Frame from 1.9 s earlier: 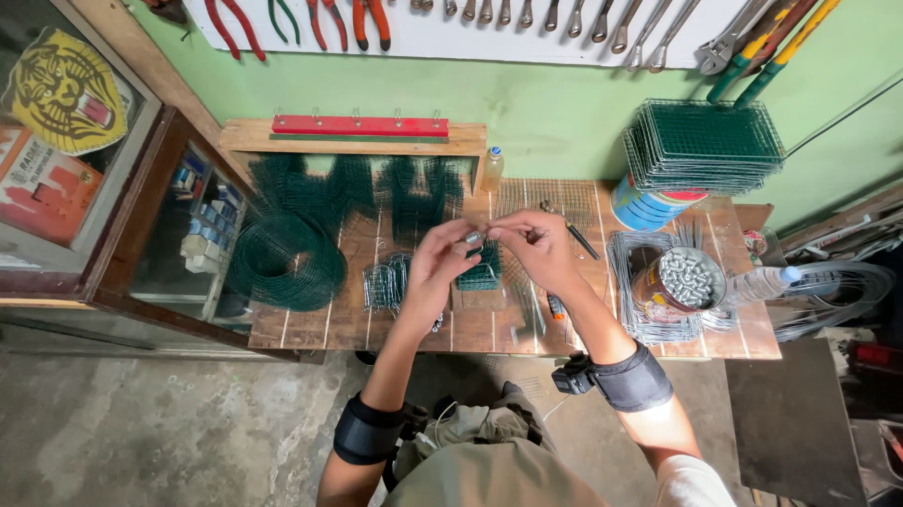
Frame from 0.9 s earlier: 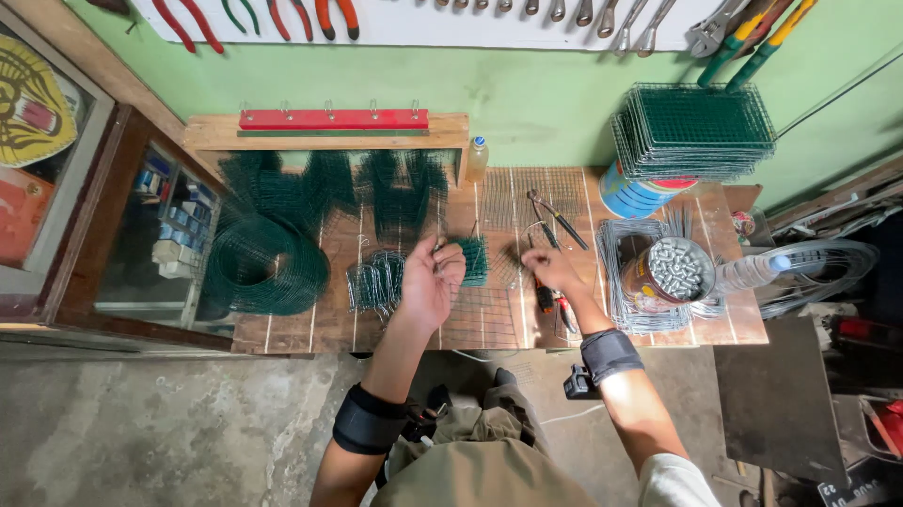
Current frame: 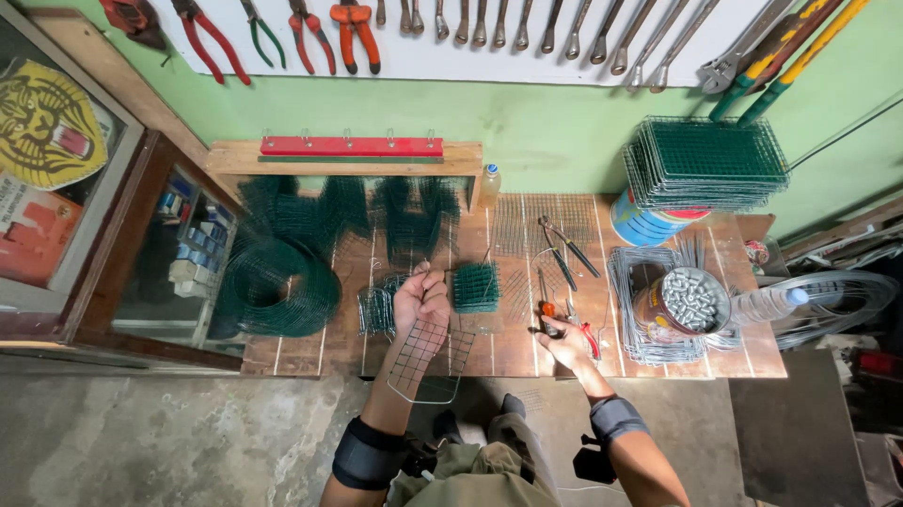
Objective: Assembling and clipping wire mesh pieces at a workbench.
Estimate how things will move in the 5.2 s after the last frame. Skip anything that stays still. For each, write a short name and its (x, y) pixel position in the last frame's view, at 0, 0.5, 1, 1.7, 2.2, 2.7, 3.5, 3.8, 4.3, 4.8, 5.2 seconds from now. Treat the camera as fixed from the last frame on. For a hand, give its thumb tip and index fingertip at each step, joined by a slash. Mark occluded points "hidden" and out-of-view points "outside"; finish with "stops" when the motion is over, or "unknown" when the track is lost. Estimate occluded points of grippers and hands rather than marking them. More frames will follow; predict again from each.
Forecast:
wire mesh panel with bent wire frame: (430, 359) (440, 366) (437, 375) (434, 386) (434, 390) (433, 393) (416, 422) (438, 418) (452, 413) (428, 393) (420, 397)
orange and black screwdriver: (546, 311) (537, 297) (495, 347) (497, 359) (496, 363) (500, 365) (511, 403) (507, 403) (505, 413) (505, 399) (501, 400)
left hand: (423, 270)/(424, 266) (421, 268)/(421, 264) (423, 274)/(425, 266) (422, 282)/(424, 277) (424, 281)/(424, 276) (423, 285)/(424, 278) (430, 293)/(441, 284) (432, 292)/(442, 288) (433, 293)/(440, 289) (434, 289)/(444, 280) (435, 289)/(438, 281)
right hand: (537, 337)/(540, 317) (556, 305)/(563, 287) (543, 328)/(529, 307) (553, 325)/(531, 321) (555, 323)/(533, 324) (556, 327)/(531, 325) (554, 344)/(509, 323) (546, 347)/(509, 321) (541, 343)/(502, 317) stops

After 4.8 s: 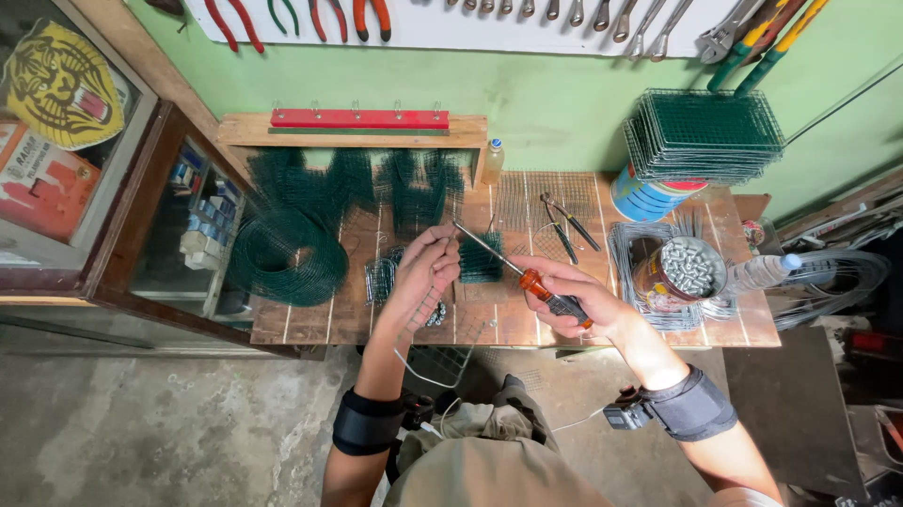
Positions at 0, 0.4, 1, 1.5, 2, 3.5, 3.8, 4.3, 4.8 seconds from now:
wire mesh panel with bent wire frame: (439, 342) (431, 345) (437, 361) (463, 353) (490, 342) (509, 311) (516, 312) (514, 314) (511, 317)
orange and black screwdriver: (532, 282) (531, 285) (532, 287) (529, 281) (529, 269) (514, 261) (517, 256) (524, 281) (533, 273)
right hand: (549, 282)/(515, 260) (547, 284)/(510, 263) (543, 283)/(507, 264) (535, 279)/(509, 261) (529, 278)/(511, 252) (515, 277)/(497, 246) (520, 275)/(500, 248) (523, 293)/(497, 256) (529, 283)/(508, 255)

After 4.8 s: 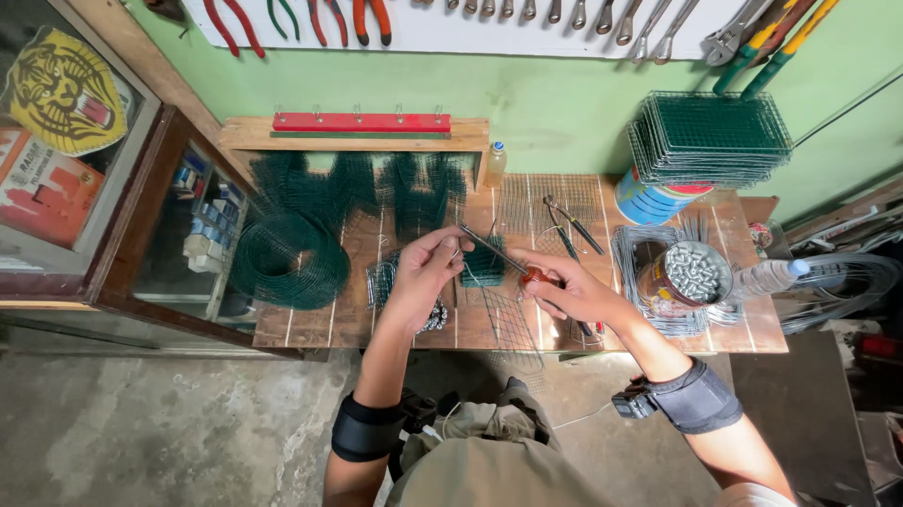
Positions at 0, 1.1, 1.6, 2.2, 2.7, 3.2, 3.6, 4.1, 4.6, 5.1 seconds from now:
wire mesh panel with bent wire frame: (509, 323) (519, 316) (520, 318) (518, 329) (534, 325) (548, 311) (544, 312) (529, 298) (498, 234) (516, 232)
orange and black screwdriver: (532, 277) (547, 280) (543, 279) (535, 307) (535, 284) (527, 264) (525, 251) (533, 242) (560, 268) (573, 265)
left hand: (453, 240)/(468, 233) (449, 250)/(462, 242) (447, 250)/(456, 244) (452, 253)/(461, 246) (457, 255)/(459, 246) (469, 261)/(467, 248) (471, 262)/(471, 247) (452, 247)/(458, 228) (475, 217)/(469, 200) (486, 211)/(478, 194)
right hand: (528, 288)/(507, 259) (547, 293)/(513, 252) (532, 281)/(513, 256) (528, 277)/(512, 246) (533, 282)/(516, 249) (527, 267)/(520, 249) (520, 247)/(514, 231) (524, 253)/(524, 240) (549, 295)/(549, 272) (550, 296)/(554, 275)

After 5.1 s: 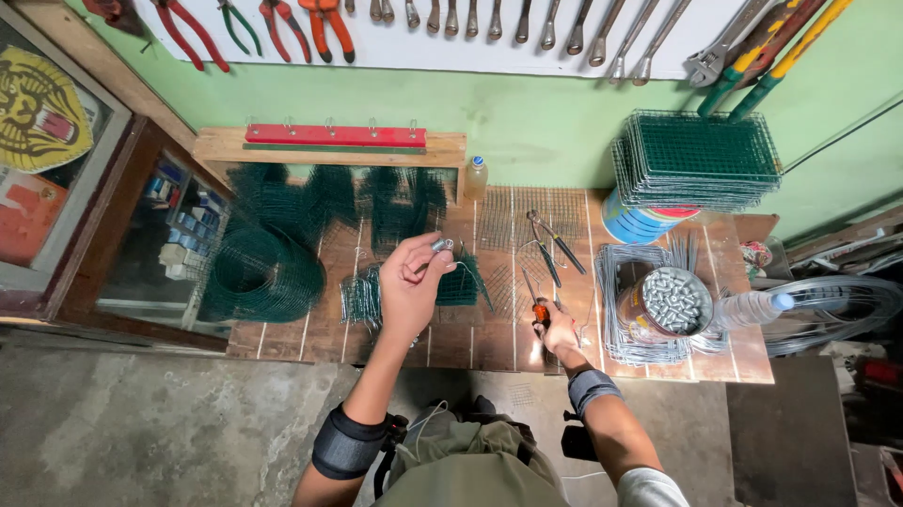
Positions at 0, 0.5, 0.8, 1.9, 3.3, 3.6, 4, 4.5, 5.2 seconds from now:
wire mesh panel with bent wire frame: (478, 279) (487, 274) (487, 247) (515, 246) (523, 255) (522, 256) (519, 253) (537, 295) (499, 281)
small red-handled pliers: hidden (555, 322) (572, 309) (530, 290) (532, 307) (532, 306) (545, 295) (545, 291) (555, 319)
left hand: (447, 256)/(440, 237) (458, 270)/(454, 255) (476, 282)/(473, 281) (488, 283)/(486, 280) (492, 296)/(492, 293) (495, 297)/(494, 296) (505, 306)/(504, 308) (489, 293)/(490, 291) (454, 267)/(450, 257)
right hand: (535, 323)/(540, 301) (552, 336)/(563, 316) (566, 315)/(573, 311) (526, 292)/(523, 273) (500, 333)/(520, 293) (500, 323)/(521, 292) (523, 311)/(529, 271) (541, 307)/(546, 280) (551, 327)/(560, 308)

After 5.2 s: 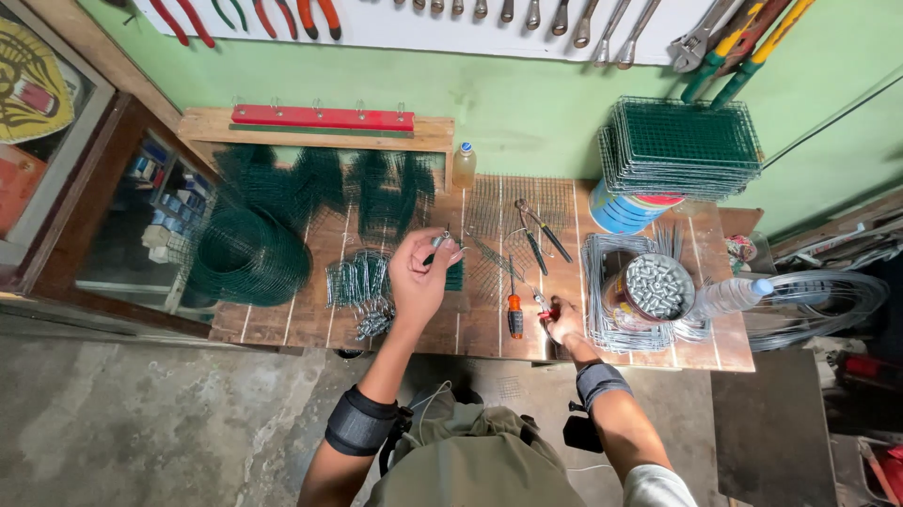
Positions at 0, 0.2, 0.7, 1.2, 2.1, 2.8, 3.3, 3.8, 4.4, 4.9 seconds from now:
wire mesh panel with bent wire frame: (494, 259) (488, 250) (441, 177) (438, 188) (429, 216) (284, 269) (241, 277) (258, 273) (263, 265) (406, 351)
left hand: (449, 245)/(445, 234) (441, 237)/(439, 226) (428, 248)/(422, 245) (418, 260)/(413, 250) (422, 251)/(422, 233) (344, 296)/(345, 275) (312, 317)/(317, 296) (322, 321)/(322, 295) (320, 319)/(323, 292) (346, 316)/(344, 284)
right hand: (544, 316)/(553, 297) (523, 302)/(535, 277) (511, 220)/(490, 196) (488, 221)/(486, 213) (472, 238)/(460, 237) (396, 276)/(394, 260) (340, 312)/(340, 283) (335, 311)/(342, 285) (345, 308)/(353, 287) (383, 317)/(392, 290)

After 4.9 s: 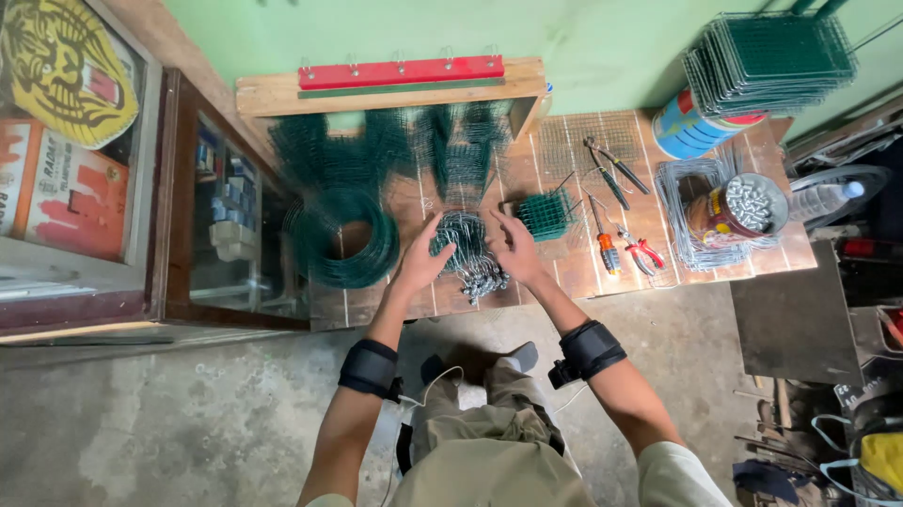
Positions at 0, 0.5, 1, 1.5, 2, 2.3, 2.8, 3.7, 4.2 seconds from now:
left hand: (454, 248)/(440, 212) (598, 248)/(580, 213) (625, 257)/(615, 221) (678, 246)/(667, 214) (753, 232)/(750, 199) (793, 229)/(791, 198) (814, 207)/(816, 177) (791, 211)/(788, 187) (806, 202)/(802, 174)
right hand: (490, 243)/(492, 211) (632, 250)/(641, 217) (671, 258)/(683, 228) (728, 257)/(743, 227) (787, 240)/(805, 213) (812, 235)/(828, 206) (814, 206)/(825, 179) (839, 185)/(836, 178) (839, 182)/(833, 178)

